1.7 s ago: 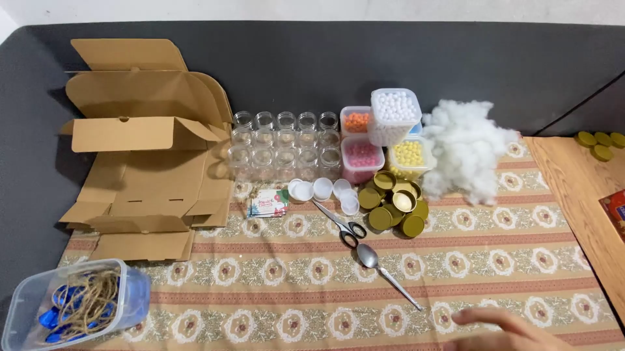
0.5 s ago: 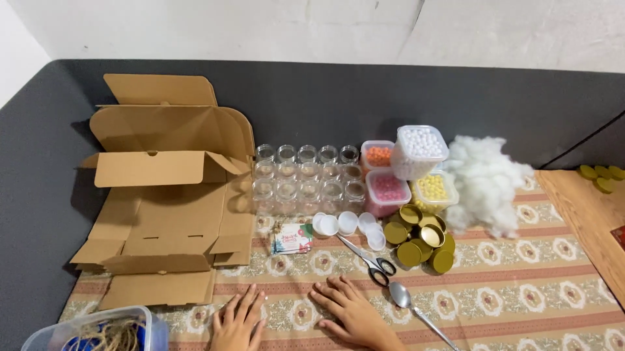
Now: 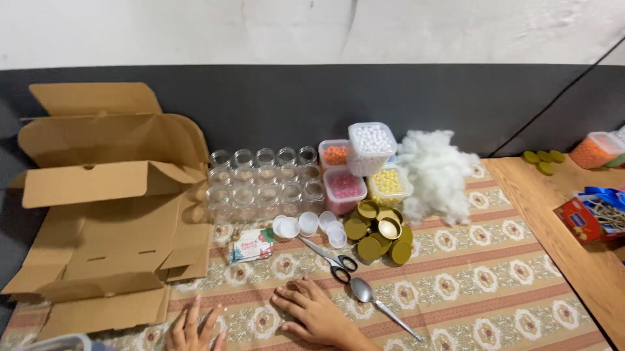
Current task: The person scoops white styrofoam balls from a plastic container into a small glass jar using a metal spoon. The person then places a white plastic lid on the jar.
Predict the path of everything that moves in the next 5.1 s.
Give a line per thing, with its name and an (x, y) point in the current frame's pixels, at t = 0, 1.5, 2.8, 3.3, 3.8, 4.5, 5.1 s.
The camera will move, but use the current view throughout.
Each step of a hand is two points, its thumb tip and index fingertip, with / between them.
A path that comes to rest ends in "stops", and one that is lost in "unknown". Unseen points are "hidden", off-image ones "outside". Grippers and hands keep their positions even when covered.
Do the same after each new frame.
plastic container of white balls: (370, 150) (370, 150) (370, 150) (363, 150) (394, 250) (414, 314) (417, 323)
clear square container lid: (372, 138) (372, 138) (372, 138) (363, 134) (404, 246) (423, 310) (424, 323)
small glass jar: (220, 204) (220, 204) (220, 204) (220, 204) (220, 204) (220, 204) (223, 221)
metal spoon: (379, 305) (377, 298) (368, 291) stops
black-handled scissors: (331, 260) (331, 261) (320, 253) stops
left hand: (225, 329)/(218, 303) (306, 269)/(312, 257) (258, 299)/(260, 277) (256, 298)/(259, 279) (256, 299)/(258, 279) (233, 243)/(227, 219) (220, 235)/(222, 235)
right hand: (282, 325)/(274, 294) (382, 309)/(386, 300) (362, 169)/(375, 133) (348, 148)/(354, 124) (393, 270)/(383, 229) (409, 306)/(405, 273) (434, 326)/(424, 297)

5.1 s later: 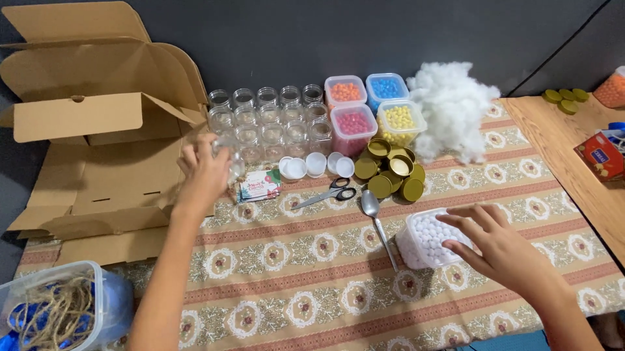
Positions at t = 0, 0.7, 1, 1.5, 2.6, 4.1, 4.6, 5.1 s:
plastic container of white balls: (431, 241) (431, 241) (431, 241) (424, 248) (400, 269) stops
small glass jar: (228, 156) (296, 241) (297, 243) (297, 243) (297, 243) (327, 257) (332, 259) (332, 262)
metal spoon: (379, 225) (379, 225) (379, 225) (379, 225) (369, 233) (444, 285) (453, 282) (393, 284)
left hand: (225, 167)/(228, 168) (282, 260)/(302, 239) (388, 293)/(378, 241) (429, 279)/(405, 218) (296, 310)/(290, 276) (332, 289)/(322, 237) (330, 285)/(326, 241) (332, 285)/(326, 241)
right hand: (448, 247)/(437, 220) (404, 213)/(408, 215) (396, 215)/(405, 217) (401, 202)/(407, 213) (378, 228)/(367, 226) (463, 289)/(457, 277) (472, 285)/(467, 276) (402, 291)/(395, 278)

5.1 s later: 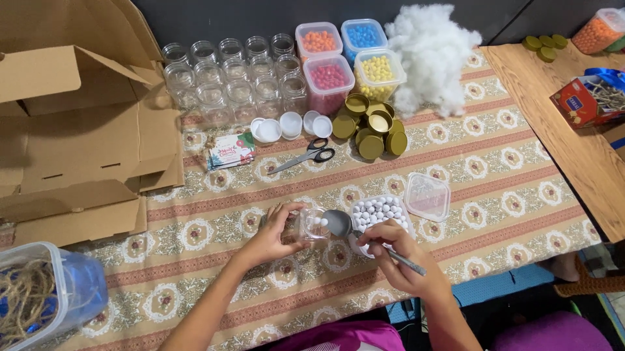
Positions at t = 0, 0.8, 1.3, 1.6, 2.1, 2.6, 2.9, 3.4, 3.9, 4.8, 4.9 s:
metal spoon: (369, 242) (429, 256) (434, 236) (418, 232) (402, 237) (433, 251) (425, 238) (424, 232) (412, 253) (413, 257) (415, 258)
right hand: (379, 248)/(372, 236) (447, 259)/(444, 245) (460, 237)/(454, 221) (440, 232)/(434, 216) (416, 241)/(411, 228) (450, 251)/(449, 235) (451, 237)/(447, 219) (450, 230)/(447, 211) (427, 260)/(424, 245) (435, 273)/(422, 253) (437, 275)/(420, 260)

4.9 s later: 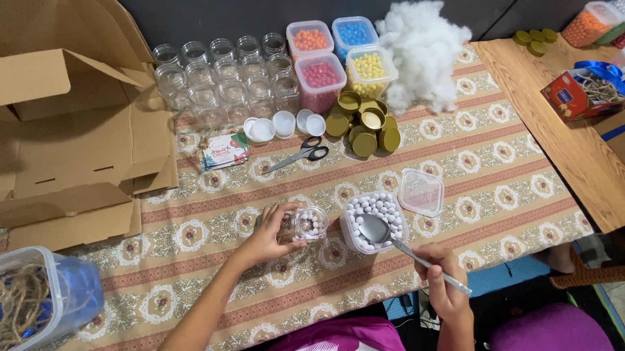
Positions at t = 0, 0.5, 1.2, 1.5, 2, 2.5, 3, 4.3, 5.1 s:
metal spoon: (410, 253) (395, 251) (412, 247) (416, 245) (366, 250) (410, 237) (417, 236) (413, 241) (428, 242)
right hand: (432, 268)/(415, 255) (412, 272)/(399, 273) (438, 257)/(418, 256) (442, 259)/(421, 257) (382, 277)/(373, 266) (428, 257)/(412, 255) (443, 246)/(424, 246) (426, 263)/(414, 259) (447, 257)/(433, 254)

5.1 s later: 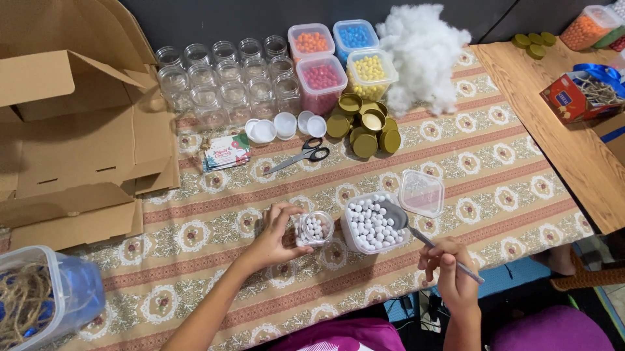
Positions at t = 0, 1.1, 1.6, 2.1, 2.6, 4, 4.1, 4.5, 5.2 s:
metal spoon: (428, 242) (384, 241) (425, 240) (423, 237) (419, 227) (414, 244) (409, 243) (411, 234) (387, 248)
right hand: (447, 257)/(433, 254) (410, 254)/(396, 252) (439, 263)/(426, 259) (434, 259)/(422, 257) (447, 236)/(431, 237) (432, 266)/(418, 261) (430, 265)/(416, 259) (439, 247)/(423, 245) (410, 260)/(397, 260)

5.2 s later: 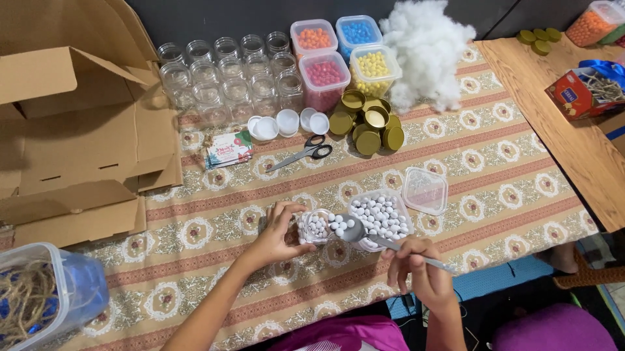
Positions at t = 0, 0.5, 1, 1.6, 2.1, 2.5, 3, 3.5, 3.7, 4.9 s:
metal spoon: (391, 245) (415, 236) (405, 242) (392, 253) (403, 239) (417, 239) (425, 238) (413, 222) (411, 220) (418, 221)
right hand: (413, 257)/(400, 257) (432, 263)/(418, 257) (425, 263)/(413, 259) (402, 275)/(392, 276) (428, 258)/(413, 255) (444, 256)/(428, 253) (449, 249)/(432, 249) (459, 242)/(438, 227) (464, 233)/(441, 230) (486, 233)/(457, 231)

